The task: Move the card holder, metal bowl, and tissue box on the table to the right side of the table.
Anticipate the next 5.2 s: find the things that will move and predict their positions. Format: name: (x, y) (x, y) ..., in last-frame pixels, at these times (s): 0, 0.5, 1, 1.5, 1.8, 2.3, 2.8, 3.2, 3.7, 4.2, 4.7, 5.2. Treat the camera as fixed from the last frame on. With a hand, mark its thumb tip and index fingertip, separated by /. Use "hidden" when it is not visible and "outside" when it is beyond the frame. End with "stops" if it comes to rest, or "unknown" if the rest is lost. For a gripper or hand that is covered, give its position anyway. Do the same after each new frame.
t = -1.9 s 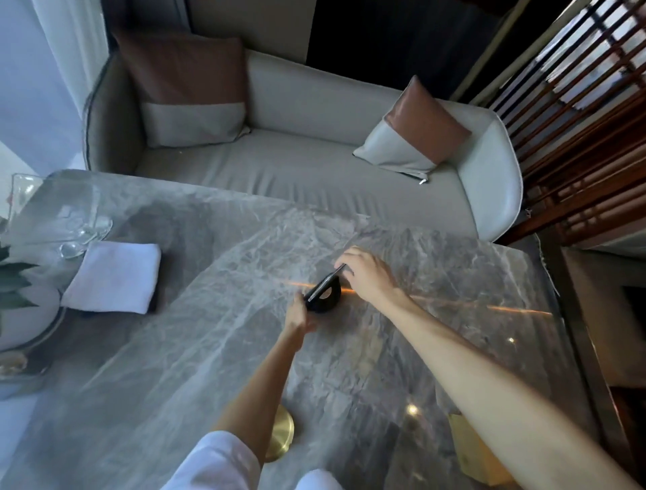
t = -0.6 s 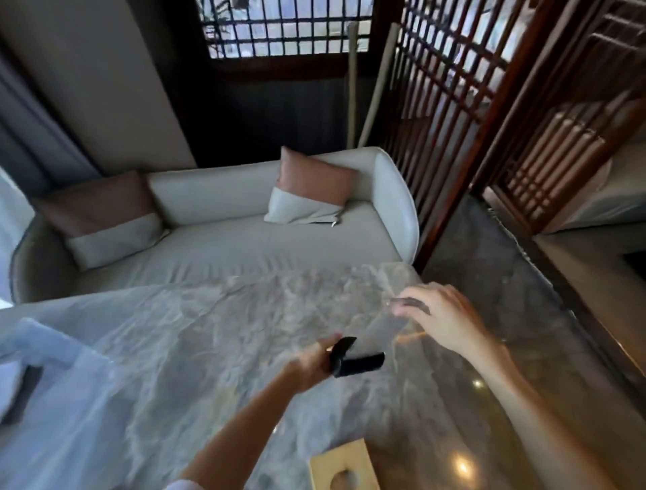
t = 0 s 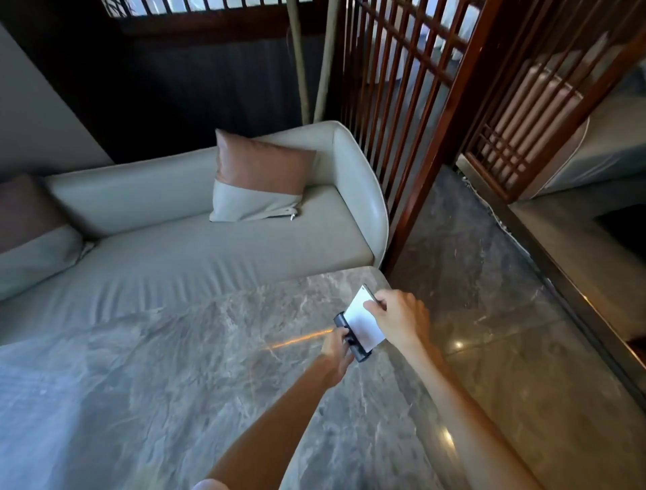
round gold metal bowl: outside outside outside outside outside outside outside (292, 428) (376, 402) stops
yellow wooden tissue box: outside outside outside outside outside outside outside outside outside outside outside (300, 453)
left hand: (348, 338)/(356, 333) (347, 350)/(348, 352) (352, 352)/(360, 356) outside outside outside outside (271, 470)/(284, 463) (363, 432)/(372, 424) outside/(261, 489) outside (283, 485)/(274, 446)
right hand: (371, 302)/(389, 315) (368, 316)/(358, 320) (377, 317)/(362, 288) (198, 484)/(203, 450) outside outside outside (300, 456)/(292, 438) (392, 419)/(392, 400) outside/(372, 476) outside outside/(326, 458)

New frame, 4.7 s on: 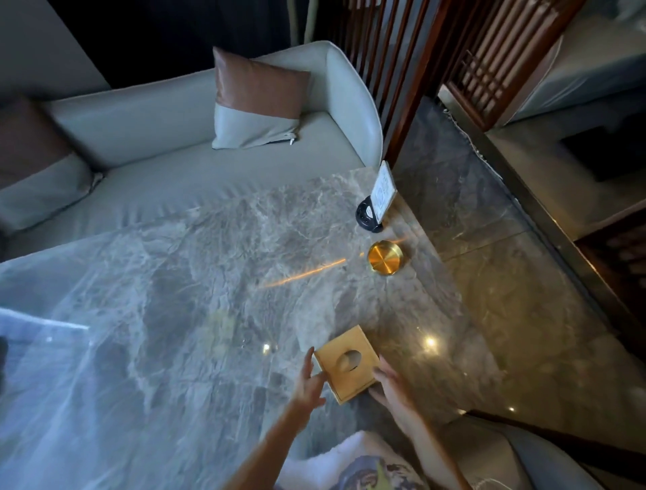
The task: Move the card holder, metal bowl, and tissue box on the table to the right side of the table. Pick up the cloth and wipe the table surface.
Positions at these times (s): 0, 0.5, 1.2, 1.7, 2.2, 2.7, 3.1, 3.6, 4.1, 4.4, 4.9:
yellow wooden tissue box: (347, 364) (334, 291) (337, 246) stops
folded white cloth: outside outside outside outside outside outside outside outside outside (12, 450) (205, 415)
left hand: (332, 379)/(322, 351) (332, 292)/(321, 273) (326, 246)/(317, 241) (221, 395)/(233, 376) outside/(131, 460) outside outside outside outside outside/(4, 411) (168, 402)/(178, 370)
right hand: (375, 371)/(377, 355) (360, 296)/(357, 283) (367, 249)/(368, 240) (310, 361)/(306, 357) (200, 461)/(206, 447) (37, 427)/(48, 407) outside outside outside outside/(9, 443) (212, 396)/(191, 404)

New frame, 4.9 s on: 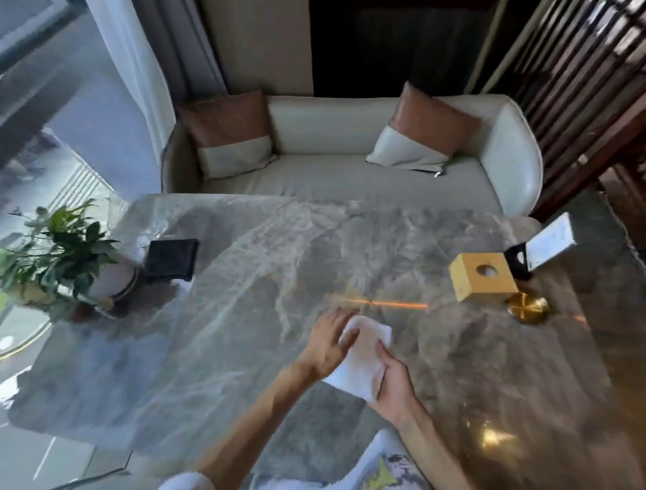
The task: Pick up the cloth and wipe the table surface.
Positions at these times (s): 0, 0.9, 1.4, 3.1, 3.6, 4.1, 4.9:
folded white cloth: (360, 358) (406, 288) (353, 279) (311, 313) (323, 314) (335, 316) (343, 309)
left hand: (357, 329)/(354, 313) (250, 330)/(235, 317) stops
right hand: (376, 344)/(353, 344) (382, 284)/(393, 273) (338, 287)/(329, 275) (299, 324)/(293, 319) unknown

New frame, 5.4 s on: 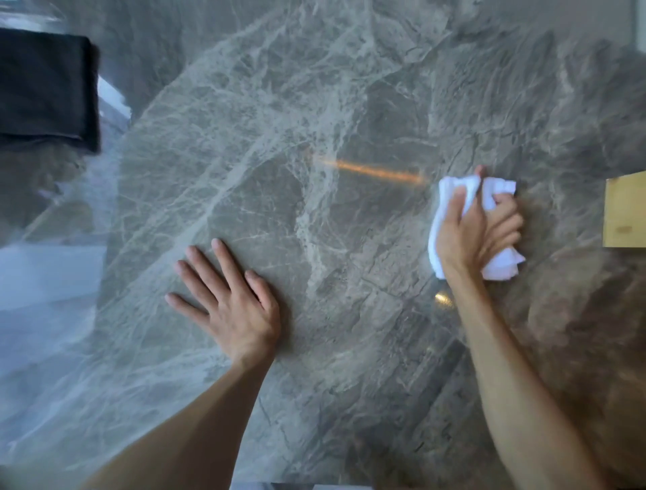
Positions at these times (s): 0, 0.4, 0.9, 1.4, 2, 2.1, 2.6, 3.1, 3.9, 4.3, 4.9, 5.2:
folded white cloth: (476, 228) (486, 256) (473, 268) (490, 267) (475, 208) (397, 223) (295, 380) outside (332, 443) (107, 398) outside (78, 104)
left hand: (247, 276)/(212, 247) (247, 277)/(213, 248) (247, 277)/(211, 248) (247, 277)/(213, 249) (248, 275)/(213, 246) (248, 274)/(213, 243) outside outside unknown
right hand: (462, 189)/(483, 174) (462, 221)/(482, 213) (454, 231)/(468, 225) (486, 221)/(505, 212) (451, 174)/(472, 148) (358, 213)/(363, 178) (252, 457)/(231, 427) outside outside outside outside (60, 152)/(46, 131)

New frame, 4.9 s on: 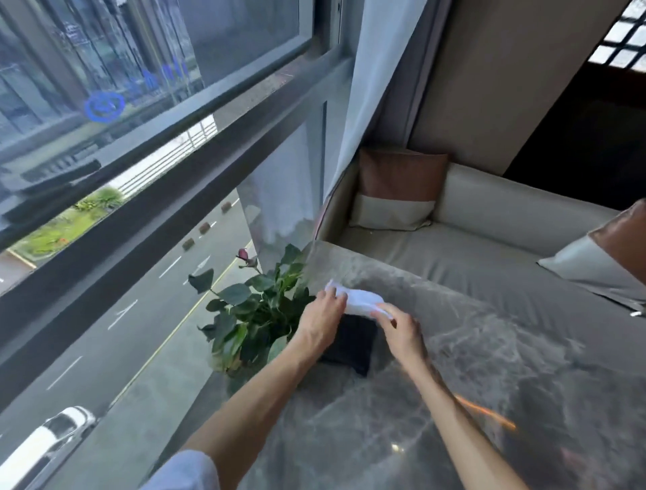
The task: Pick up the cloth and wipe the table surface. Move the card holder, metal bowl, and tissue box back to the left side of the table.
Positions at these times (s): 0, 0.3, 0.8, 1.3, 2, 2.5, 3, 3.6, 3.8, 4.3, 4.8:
folded white cloth: (357, 301) (345, 339) (346, 340) (339, 343) stops
left hand: (325, 320)/(337, 298) (329, 369)/(326, 367) (335, 342)/(335, 337) (405, 435)/(398, 412) outside outside outside outside outside outside outside
right hand: (375, 314)/(373, 310) (359, 377)/(353, 363) (365, 383)/(354, 367) (470, 483)/(469, 457) outside outside outside outside outside outside outside

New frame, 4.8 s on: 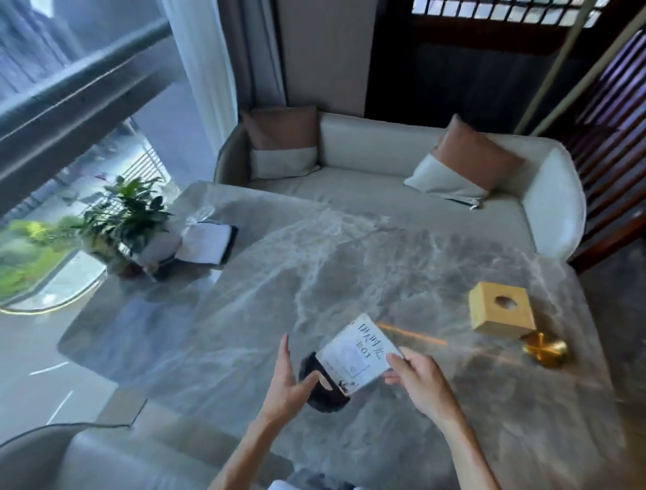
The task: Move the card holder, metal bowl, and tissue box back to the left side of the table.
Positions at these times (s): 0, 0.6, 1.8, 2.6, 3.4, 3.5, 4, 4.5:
white card holder with black base: (348, 363) (251, 355) (135, 283) (140, 287) (141, 287) (141, 288) (135, 289) (135, 289)
left hand: (314, 374)/(286, 336) (225, 329)/(221, 330) (104, 264)/(101, 269) (118, 267)/(114, 268) (113, 272)/(111, 271) (114, 272)/(115, 268) (177, 300)/(184, 289) (328, 382)/(331, 354)
right hand: (388, 356)/(383, 366) (288, 322)/(287, 315) (164, 282)/(161, 297) (164, 285)/(162, 298) (158, 283)/(157, 297) (160, 282)/(159, 297) (234, 312)/(255, 308) (364, 408)/(388, 388)

